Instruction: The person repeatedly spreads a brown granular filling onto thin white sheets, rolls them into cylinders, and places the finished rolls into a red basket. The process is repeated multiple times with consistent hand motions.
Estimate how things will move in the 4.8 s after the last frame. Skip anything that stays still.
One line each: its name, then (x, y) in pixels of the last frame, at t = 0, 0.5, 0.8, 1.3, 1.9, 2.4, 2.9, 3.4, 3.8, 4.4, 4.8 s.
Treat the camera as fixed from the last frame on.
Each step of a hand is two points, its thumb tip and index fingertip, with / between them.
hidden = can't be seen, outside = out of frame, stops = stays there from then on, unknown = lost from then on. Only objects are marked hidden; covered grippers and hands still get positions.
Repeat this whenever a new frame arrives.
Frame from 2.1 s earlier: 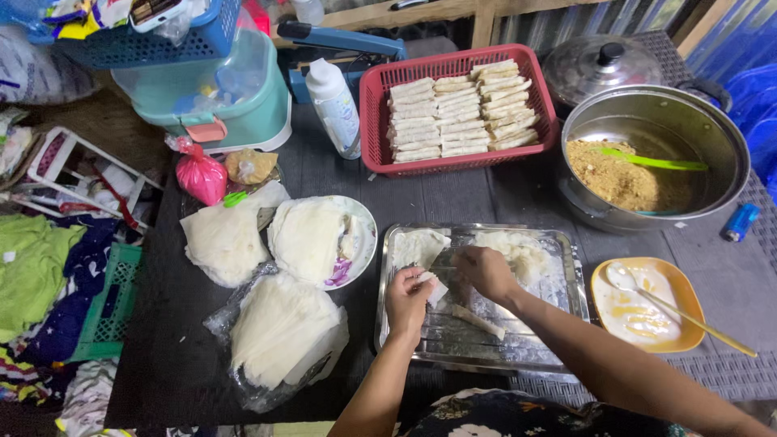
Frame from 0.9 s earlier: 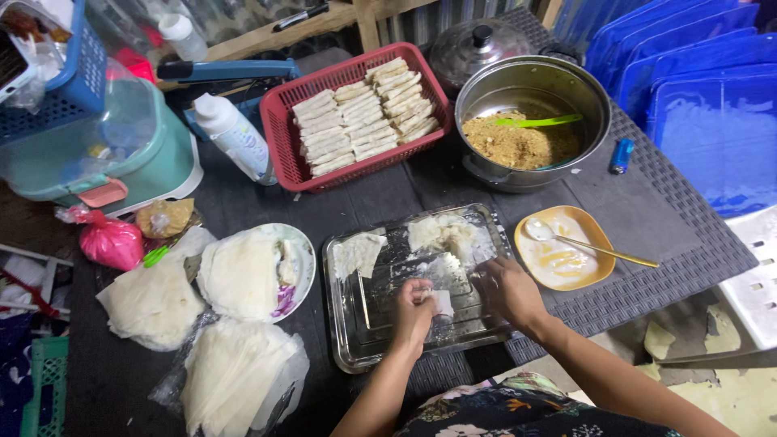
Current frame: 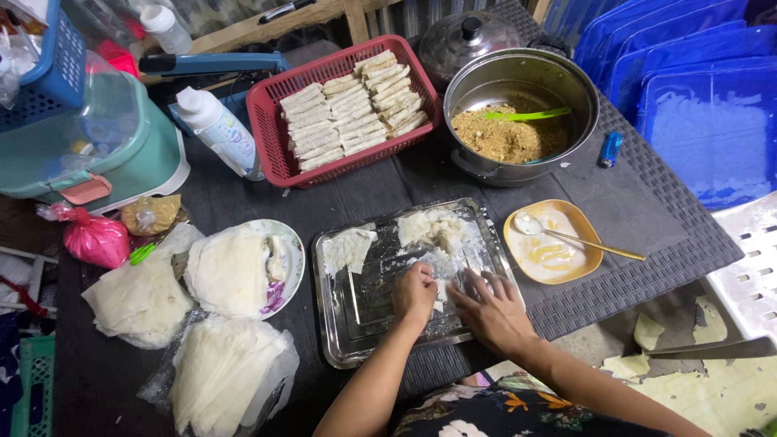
filled white spring roll: (438, 306) (438, 306) (438, 306) (438, 306) (438, 306) (438, 306) (438, 306) (426, 309) stops
small torn piece of white wrapper: (443, 286) (443, 285) (440, 278) (434, 277) (432, 276) (436, 279) (442, 282) (414, 299) (404, 304) hidden hidden
left hand: (433, 284)/(430, 273) (430, 286)/(426, 275) (426, 275)/(422, 266) (425, 280)/(420, 267) (417, 281)/(420, 270) (425, 283)/(414, 266) (440, 278)/(433, 282) (407, 302)/(409, 293) (393, 309)/(383, 292) (402, 311)/(396, 303) (406, 311)/(410, 295)
right hand: (460, 313)/(450, 287) (493, 296)/(495, 269) (528, 278)/(527, 263) (434, 312)/(433, 281) (427, 307)/(427, 278) (441, 309)/(439, 285) (437, 295)/(449, 275) (419, 296)/(423, 293) (414, 309)/(416, 304) (420, 318)/(420, 311) (419, 314)/(419, 303)

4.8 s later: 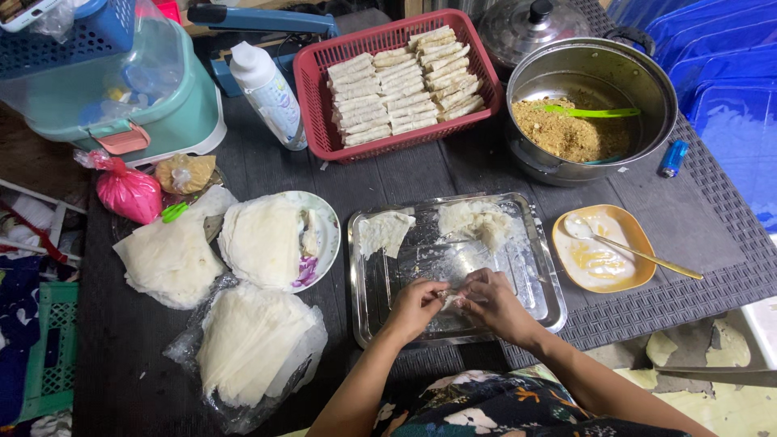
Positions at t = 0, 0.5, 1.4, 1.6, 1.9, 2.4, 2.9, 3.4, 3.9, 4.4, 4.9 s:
filled white spring roll: (452, 300) (453, 293) (447, 294) (448, 295) (451, 298) (456, 296) (456, 283) (455, 273) (454, 274) (457, 267) (427, 225)
left hand: (444, 301)/(449, 285) (450, 304)/(444, 290) (448, 303)/(441, 274) (449, 304)/(443, 274) (453, 304)/(455, 288) (455, 299)/(450, 290) (453, 293)/(448, 277) (449, 283)/(445, 265) (442, 280)/(444, 267) (444, 271)/(441, 252) (419, 220)/(416, 210)
right hand: (460, 306)/(460, 294) (459, 296)/(460, 288) (462, 309)/(447, 292) (460, 308)/(450, 293) (461, 309)/(453, 295) (468, 309)/(461, 297) (463, 295)/(460, 284) (458, 287)/(457, 275) (457, 287)/(453, 267) (460, 275)/(456, 250) (432, 230)/(425, 214)

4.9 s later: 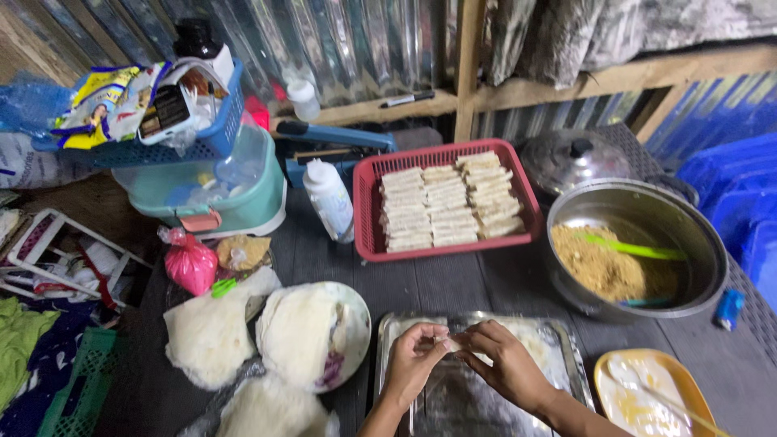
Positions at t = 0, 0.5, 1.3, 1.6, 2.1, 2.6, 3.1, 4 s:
filled white spring roll: (456, 346) (450, 219) stops
thin white wrapper sheet: hidden hidden hidden hidden (303, 325) (460, 372) (472, 431) outside
left hand: (449, 343)/(446, 331) (414, 253)/(401, 238) (396, 307)/(387, 293) (312, 326)/(305, 321) (292, 327)/(286, 324) (443, 381)/(438, 366) (453, 436)/(457, 412) outside/(387, 431)
right hand: (463, 360)/(456, 342) (453, 215)/(452, 210) (462, 221)/(440, 214) (451, 250)/(440, 231) (465, 342)/(453, 324) (479, 344)/(464, 334) (499, 429)/(494, 409) (428, 356)/(411, 346)

